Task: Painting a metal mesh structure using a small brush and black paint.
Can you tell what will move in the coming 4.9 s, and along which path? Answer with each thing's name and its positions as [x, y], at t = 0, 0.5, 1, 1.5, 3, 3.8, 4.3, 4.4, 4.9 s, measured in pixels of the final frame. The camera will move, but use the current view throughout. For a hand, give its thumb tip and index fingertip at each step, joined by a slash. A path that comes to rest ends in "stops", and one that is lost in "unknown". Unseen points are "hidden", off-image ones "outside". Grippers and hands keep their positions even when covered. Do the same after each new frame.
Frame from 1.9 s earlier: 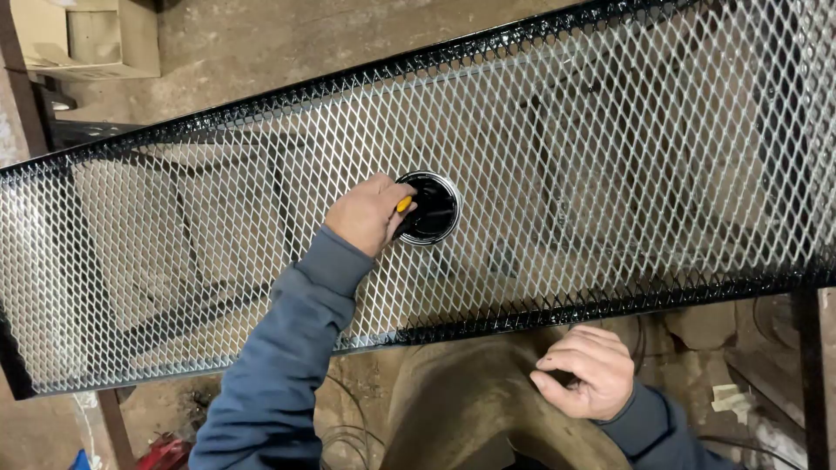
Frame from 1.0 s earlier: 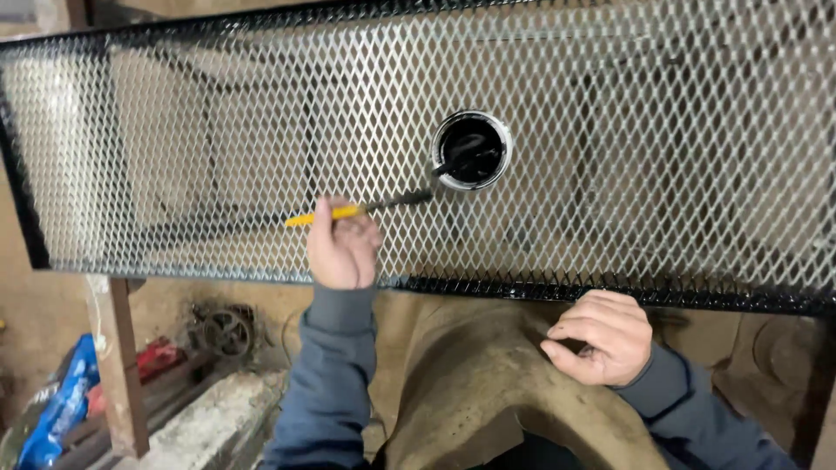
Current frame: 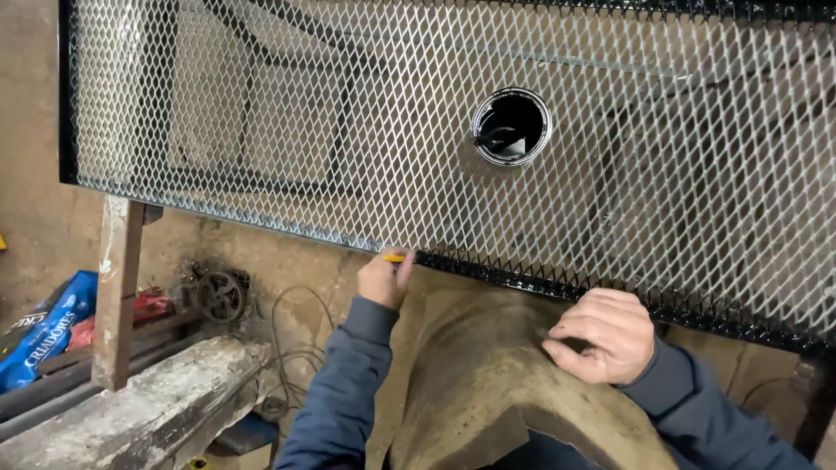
small yellow-handled paintbrush: [406, 258] [411, 260] [395, 244] [395, 243] [409, 255] [392, 245] [403, 247] [405, 251] [413, 246]
left hand: [409, 254]/[404, 256] [415, 255]/[411, 254] [400, 239]/[388, 246] [401, 236]/[390, 242] [418, 249]/[408, 251] [398, 243]/[387, 245] [408, 245]/[399, 247] [407, 245]/[400, 247] [416, 245]/[410, 252]
right hand: [546, 338]/[558, 330] [536, 337]/[550, 330] [541, 336]/[555, 329] [544, 337]/[556, 330] [557, 339]/[571, 331] [572, 343]/[585, 338] [534, 333]/[547, 324] [528, 332]/[541, 324] [517, 329]/[532, 321]

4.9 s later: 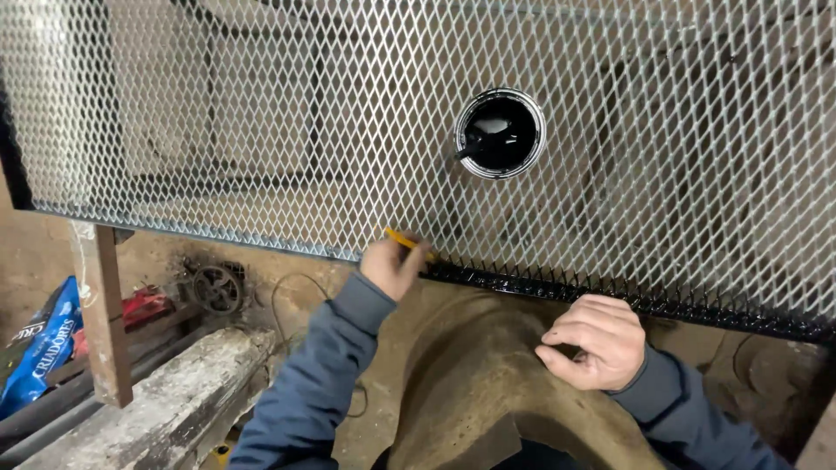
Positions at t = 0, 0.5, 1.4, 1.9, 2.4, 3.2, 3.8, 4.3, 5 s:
small yellow-handled paintbrush: [418, 248] [417, 258] [381, 246] [377, 250] [372, 264] [463, 293] [430, 235] [475, 119] [478, 116]
left hand: [421, 248]/[415, 254] [428, 246]/[414, 257] [385, 236]/[368, 247] [385, 242]/[368, 254] [379, 262]/[373, 259] [465, 310]/[467, 282] [430, 244]/[420, 227] [472, 131]/[470, 112] [473, 128]/[474, 110]
right hand: [538, 345]/[552, 336] [551, 338]/[565, 329] [549, 333]/[562, 325] [546, 333]/[558, 326] [540, 337]/[552, 331] [571, 359]/[583, 352] [578, 354]/[593, 348] [569, 346]/[586, 345] [570, 345]/[585, 344]

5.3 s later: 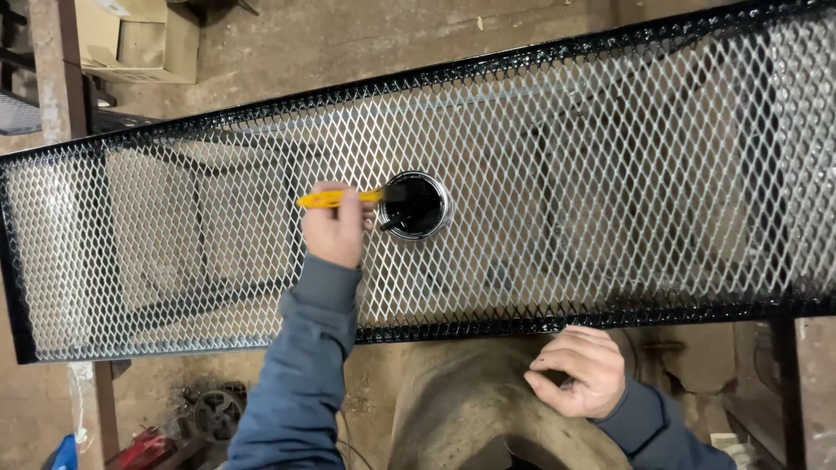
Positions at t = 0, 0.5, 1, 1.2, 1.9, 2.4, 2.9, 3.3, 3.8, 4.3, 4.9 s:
small yellow-handled paintbrush: [355, 197] [302, 296] [340, 336] [337, 330] [343, 326] [357, 330] [339, 334] [337, 339] [357, 354] [394, 356] [403, 342]
left hand: [360, 193]/[360, 193] [265, 306]/[287, 297] [339, 330]/[333, 334] [342, 323]/[335, 330] [345, 323]/[342, 327] [354, 330]/[349, 330] [340, 326]/[337, 326] [337, 331]/[336, 330] [362, 357]/[353, 352] [395, 367]/[395, 343] [407, 352]/[402, 333]
right hand: [527, 371]/[541, 362] [534, 379]/[545, 371] [531, 395]/[540, 386] [525, 392]/[535, 383] [474, 395]/[484, 386] [448, 399]/[456, 392] [448, 394]/[455, 387] [458, 393]/[463, 386] [463, 388]/[471, 380] [461, 389]/[469, 380] [468, 383]/[475, 377]

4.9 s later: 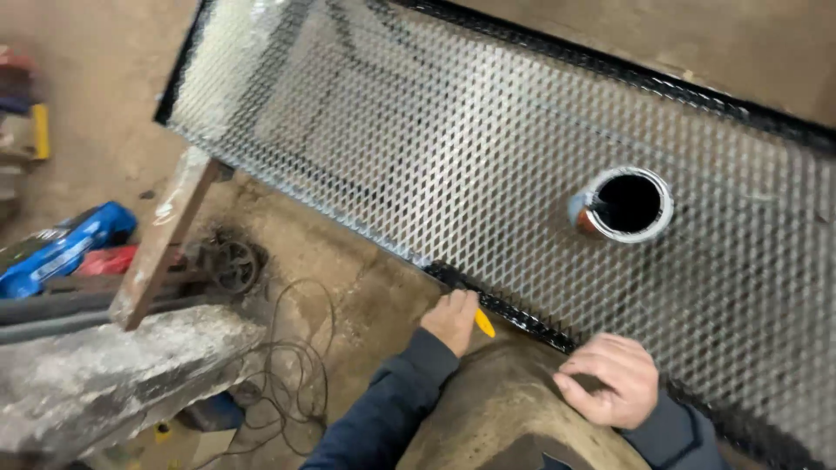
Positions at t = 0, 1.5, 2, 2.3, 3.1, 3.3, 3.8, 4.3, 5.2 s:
small yellow-handled paintbrush: [466, 302] [459, 317] [472, 309] [467, 300] [458, 301] [456, 295] [465, 310] [480, 319] [444, 289]
left hand: [464, 313]/[470, 294] [452, 324]/[463, 298] [472, 311]/[475, 289] [465, 309]/[468, 290] [457, 304]/[459, 284] [453, 299]/[454, 279] [459, 314]/[469, 296] [484, 325]/[485, 314] [454, 292]/[446, 287]

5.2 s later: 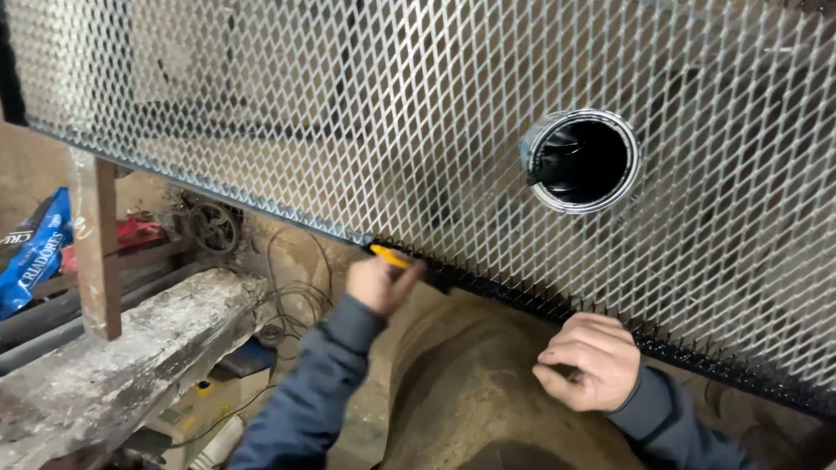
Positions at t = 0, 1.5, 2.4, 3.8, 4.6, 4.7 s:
small yellow-handled paintbrush: [411, 268] [339, 230] [562, 124] [313, 222] [393, 236] [379, 238]
left hand: [422, 270]/[413, 264] [345, 227]/[327, 234] [550, 139]/[559, 118] [294, 228]/[302, 212] [395, 234]/[384, 237] [385, 237]/[381, 232]
right hand: [536, 362]/[548, 356] [556, 374]/[573, 368] [565, 374]/[585, 375] [511, 368]/[527, 365] [478, 370]/[492, 369] [485, 368]/[497, 368]

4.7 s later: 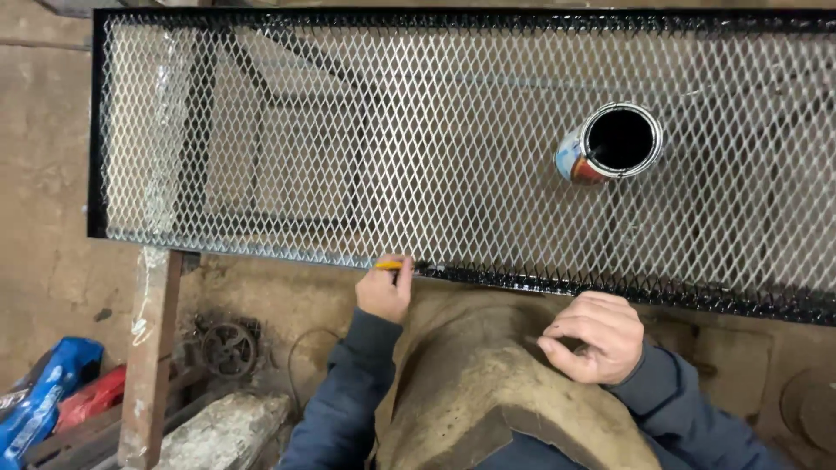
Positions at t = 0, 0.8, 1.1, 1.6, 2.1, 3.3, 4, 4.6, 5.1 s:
small yellow-handled paintbrush: [404, 266] [395, 264] [400, 264] [414, 266] [425, 262] [425, 295] [413, 285] [428, 299] [454, 294]
left hand: [410, 263]/[404, 262] [395, 261]/[391, 261] [400, 261]/[392, 263] [416, 261]/[408, 264] [431, 257]/[424, 259] [431, 284]/[430, 279] [416, 280]/[411, 272] [435, 292]/[427, 282] [462, 286]/[452, 281]
right hand: [540, 334]/[552, 332] [540, 332]/[551, 328] [538, 332]/[549, 329] [538, 330]/[551, 326] [543, 331]/[556, 325] [547, 334]/[560, 329] [553, 335]/[566, 329] [556, 340]/[568, 333] [559, 344]/[571, 339]

